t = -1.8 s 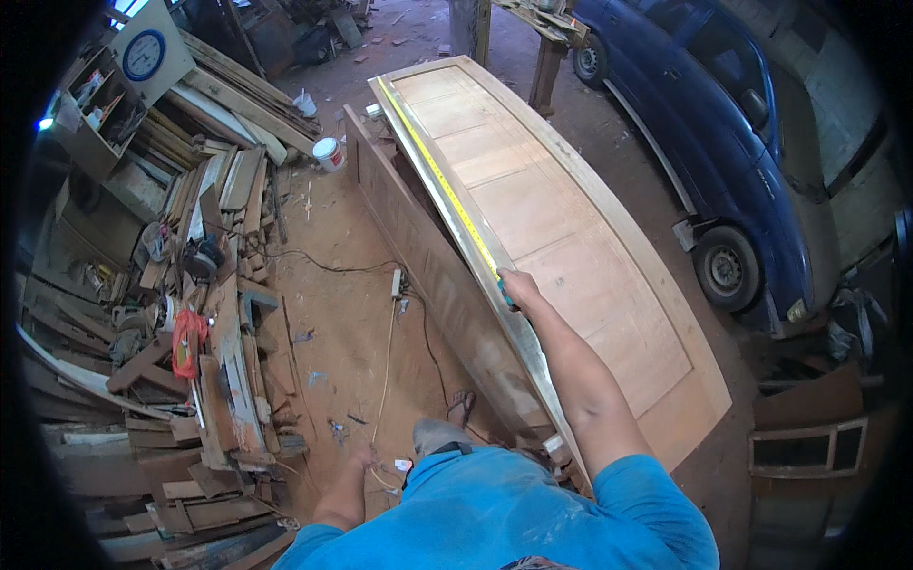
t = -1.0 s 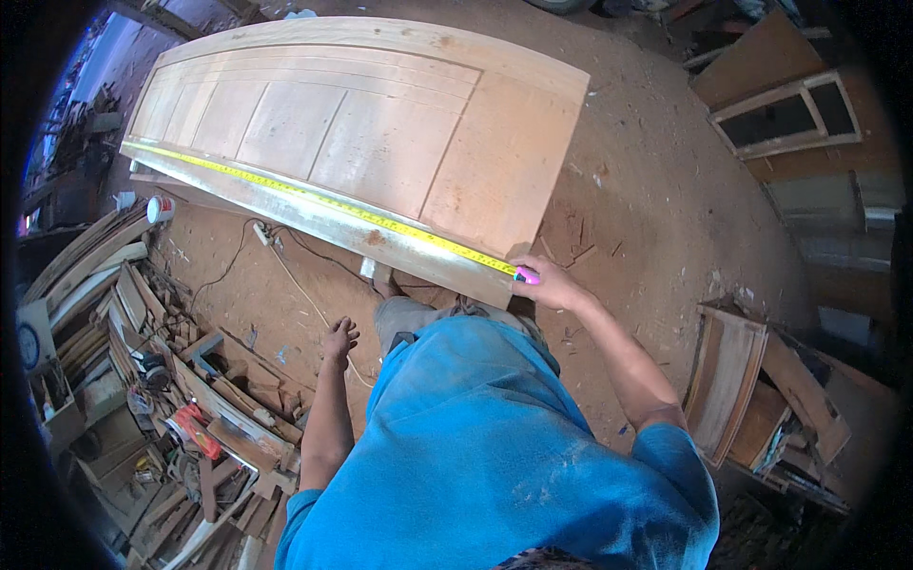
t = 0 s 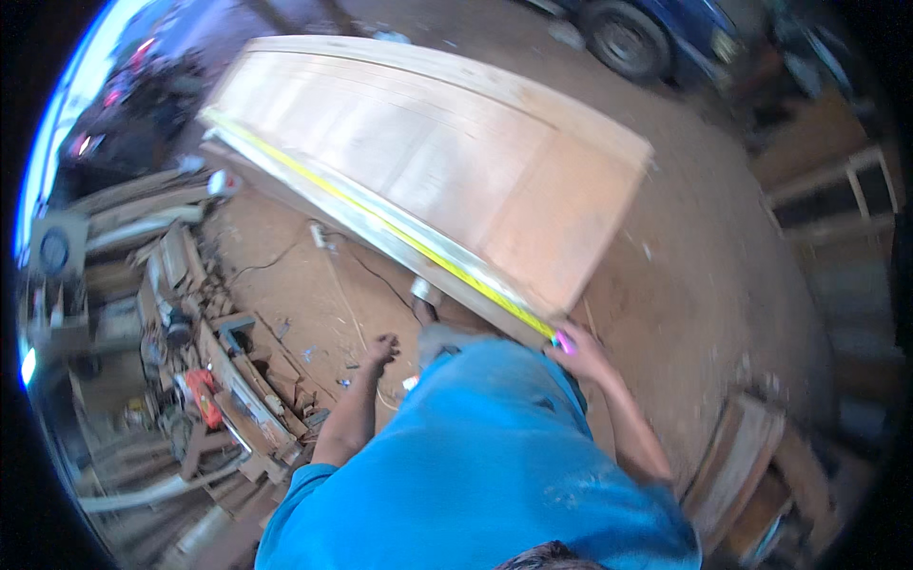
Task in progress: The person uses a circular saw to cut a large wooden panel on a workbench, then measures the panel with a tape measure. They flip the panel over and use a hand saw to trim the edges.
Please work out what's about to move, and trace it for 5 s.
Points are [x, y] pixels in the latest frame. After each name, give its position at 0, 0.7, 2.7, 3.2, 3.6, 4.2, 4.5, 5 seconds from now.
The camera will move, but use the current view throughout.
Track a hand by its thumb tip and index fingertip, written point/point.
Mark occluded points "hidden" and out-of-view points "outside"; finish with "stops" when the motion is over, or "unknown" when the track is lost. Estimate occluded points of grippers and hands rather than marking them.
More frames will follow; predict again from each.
pink and teal tape measure: [564, 342] [461, 213] [642, 151] [656, 173] [658, 175] [563, 219] [524, 263] [582, 376]
left hand: [394, 335]/[396, 338] [395, 342]/[397, 345] [379, 352]/[381, 354] [384, 357]/[385, 360] [385, 355]/[386, 355] [396, 349]/[397, 351] [400, 363]/[402, 363] [392, 377]/[394, 377]
right hand: [546, 350]/[555, 325] [443, 196]/[443, 203] [629, 161]/[633, 144] [648, 187]/[648, 163] [650, 188]/[652, 163] [545, 209]/[546, 211] [509, 246]/[506, 249] [570, 365]/[567, 366]

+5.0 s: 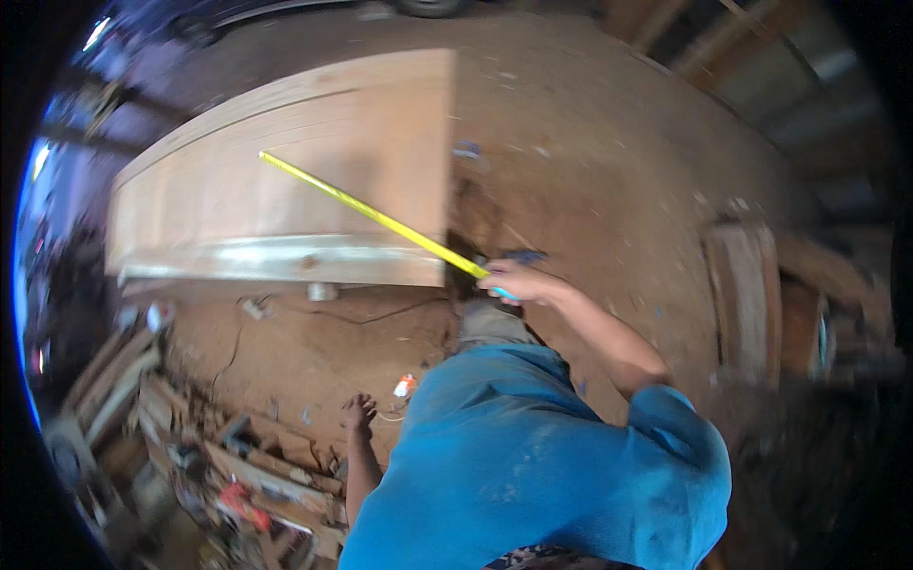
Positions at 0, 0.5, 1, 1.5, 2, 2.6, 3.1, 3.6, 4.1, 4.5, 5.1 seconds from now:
large wooden door panel: [278, 182] [278, 182] [278, 182] [278, 182] [278, 182] [278, 182] [278, 182] [278, 182] [278, 182] [278, 182] [187, 201]
pink and teal tape measure: [499, 289] [533, 365] [620, 294] [652, 272] [617, 307] [617, 311] [640, 290] [550, 289] [410, 419] [321, 441] [178, 330]
left hand: [358, 393]/[362, 392] [408, 415]/[409, 417] [455, 367]/[462, 369] [609, 359]/[586, 370] [600, 330]/[580, 340] [598, 329]/[581, 339] [594, 368]/[583, 378] [497, 390]/[502, 383] [384, 421]/[395, 409] [306, 438]/[311, 434] [164, 311]/[168, 312]
right hand: [479, 285]/[481, 288] [519, 357]/[518, 360] [611, 282]/[607, 290] [645, 263]/[644, 264] [612, 301]/[611, 302] [610, 304]/[609, 304] [631, 279]/[632, 284] [535, 286]/[530, 285] [389, 393]/[389, 381] [292, 335]/[299, 333] [241, 268]/[268, 273]

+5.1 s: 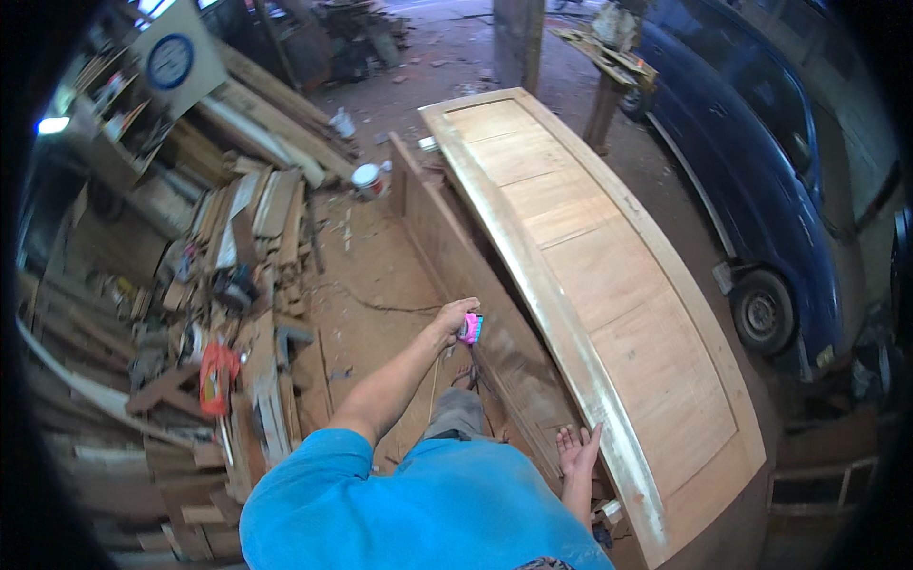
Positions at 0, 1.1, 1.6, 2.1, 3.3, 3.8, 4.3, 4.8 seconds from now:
large wooden door panel: [599, 278] [565, 256] [591, 280] [605, 309] [664, 302] [691, 244] [673, 249] [751, 365]
pink and teal tape measure: [469, 328] [475, 260] [458, 246] [448, 241] [471, 117] [539, 103] [578, 313] [612, 340]
left hand: [484, 298]/[485, 306] [493, 242]/[491, 263] [472, 230]/[459, 239] [464, 224]/[455, 238] [492, 86]/[494, 104] [566, 87]/[569, 106] [586, 306]/[584, 309] [616, 350]/[609, 327]
right hand: [605, 427]/[585, 431] [620, 456]/[612, 456] [600, 451]/[592, 451] [591, 450]/[581, 452] [718, 417]/[706, 417] [802, 363]/[816, 388] [808, 345]/[825, 351] [802, 382]/[830, 375]

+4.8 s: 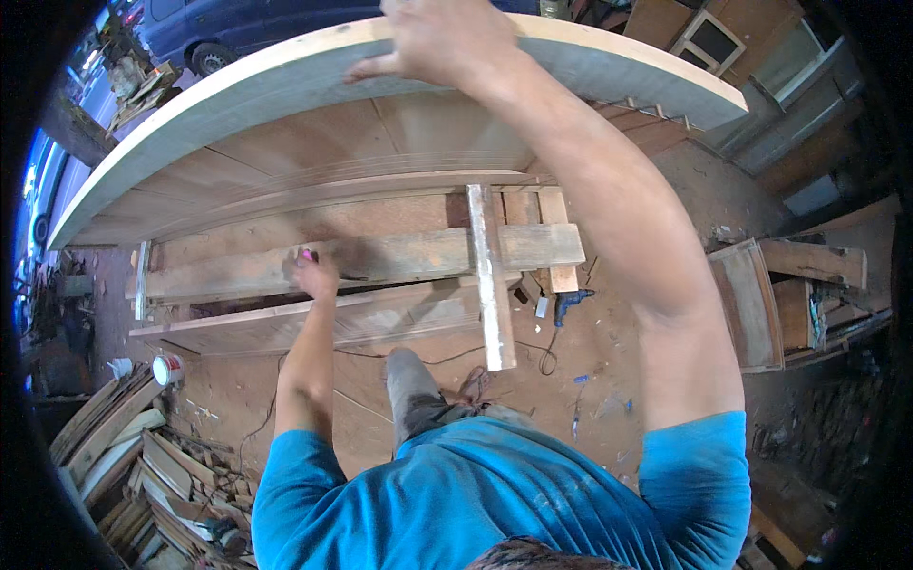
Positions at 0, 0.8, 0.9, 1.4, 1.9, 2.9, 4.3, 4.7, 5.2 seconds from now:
large wooden door panel: [364, 128] [481, 86] [455, 89] [521, 87] [474, 82] [494, 77] [295, 115] [213, 147] [232, 138]
white-painted wooden support batten: [489, 275] [489, 275] [489, 275] [489, 275] [484, 268] [525, 245] [518, 255] stops
left hand: [330, 249]/[306, 246] outside/[407, 8] outside/[414, 5] outside [468, 337]/[460, 351] [503, 271]/[504, 287] [287, 396]/[295, 398] [250, 284]/[254, 285] [330, 278]/[332, 259]
right hand: [368, 76]/[413, 15] [684, 107]/[729, 82] [719, 133]/[751, 120] [686, 93]/[674, 83] [698, 85]/[671, 81] [721, 90]/[691, 78] outside [256, 54]/[293, 12] [307, 25]/outside

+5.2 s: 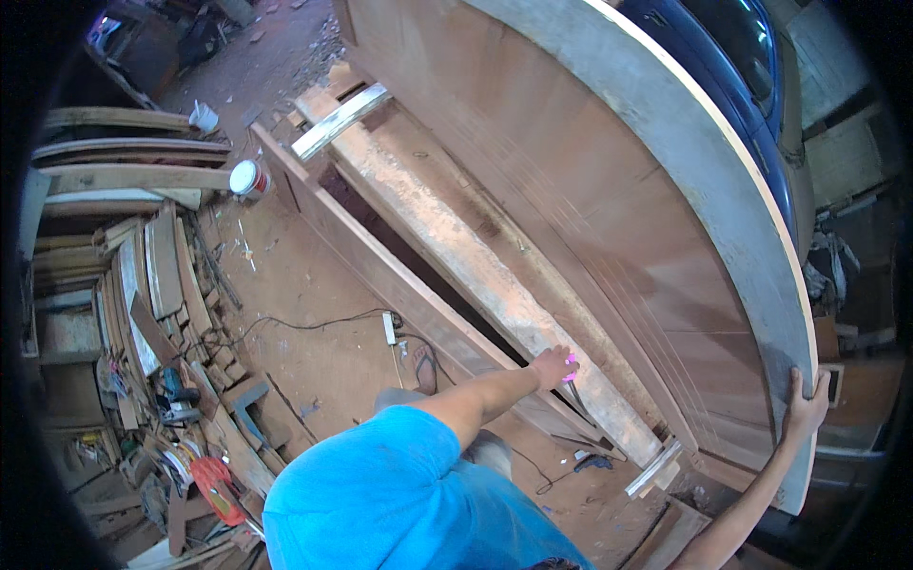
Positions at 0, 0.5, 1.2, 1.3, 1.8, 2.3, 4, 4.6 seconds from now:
large wooden door panel: [642, 214] [608, 153] [596, 122] [602, 117] [657, 218] [626, 203] [511, 311] [510, 303]
pink and teal tape measure: [569, 366] [339, 378] [291, 522] [281, 524] [280, 525] hidden hidden hidden
left hand: [562, 384]/[574, 369] [360, 374]/[337, 358] [294, 493]/[292, 504] [281, 494]/[283, 508] [355, 373]/[350, 368] [507, 220]/[518, 233] [369, 358]/[392, 350] [374, 347]/[402, 351]
right hand: [799, 373]/[812, 377] [800, 335]/[818, 325] [807, 306]/[819, 308] [812, 307]/[823, 308] [801, 355]/[816, 352] [762, 418]/[788, 424] [699, 440]/[718, 434] [678, 386]/[690, 390]

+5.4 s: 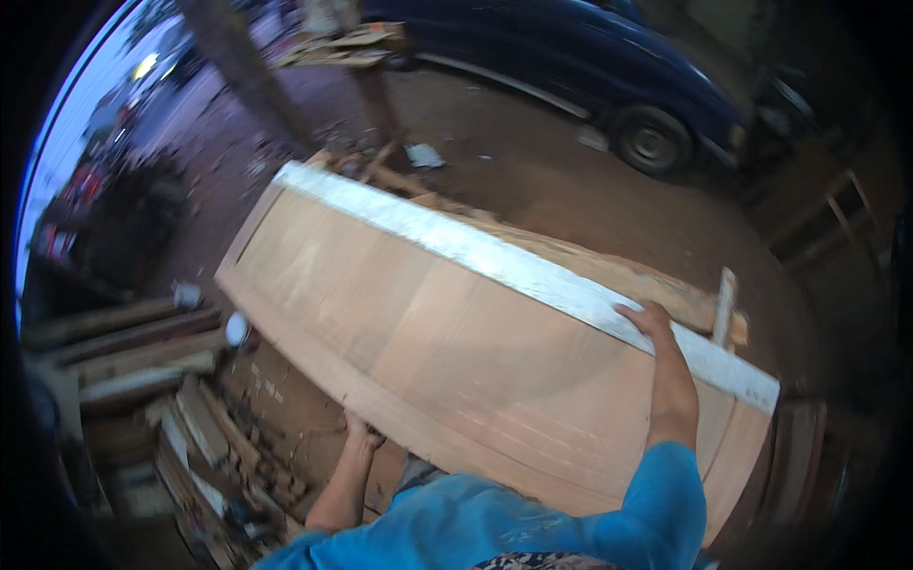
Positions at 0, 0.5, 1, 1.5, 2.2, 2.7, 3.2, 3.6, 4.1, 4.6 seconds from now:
large wooden door panel: [478, 349] [523, 365] [471, 336] [533, 341] [553, 344] [590, 338] [591, 343] [600, 351] [589, 353] [581, 353]
left hand: [350, 398]/[375, 396] [356, 399]/[381, 400] [367, 401]/[390, 397] [378, 395]/[400, 389] [487, 426]/[494, 438] [607, 424]/[620, 422] [636, 417]/[646, 415] [650, 434]/[660, 433] [629, 435]/[638, 434] [609, 463]/[613, 463]
right hand: [618, 311]/[643, 307] [615, 293]/[638, 294] [615, 276]/[637, 276] [606, 328]/[620, 316] [688, 478]/[685, 479] [734, 440]/[734, 440] [737, 429]/[728, 437] [738, 427]/[729, 434] [732, 425]/[724, 431] [736, 411]/[746, 405]

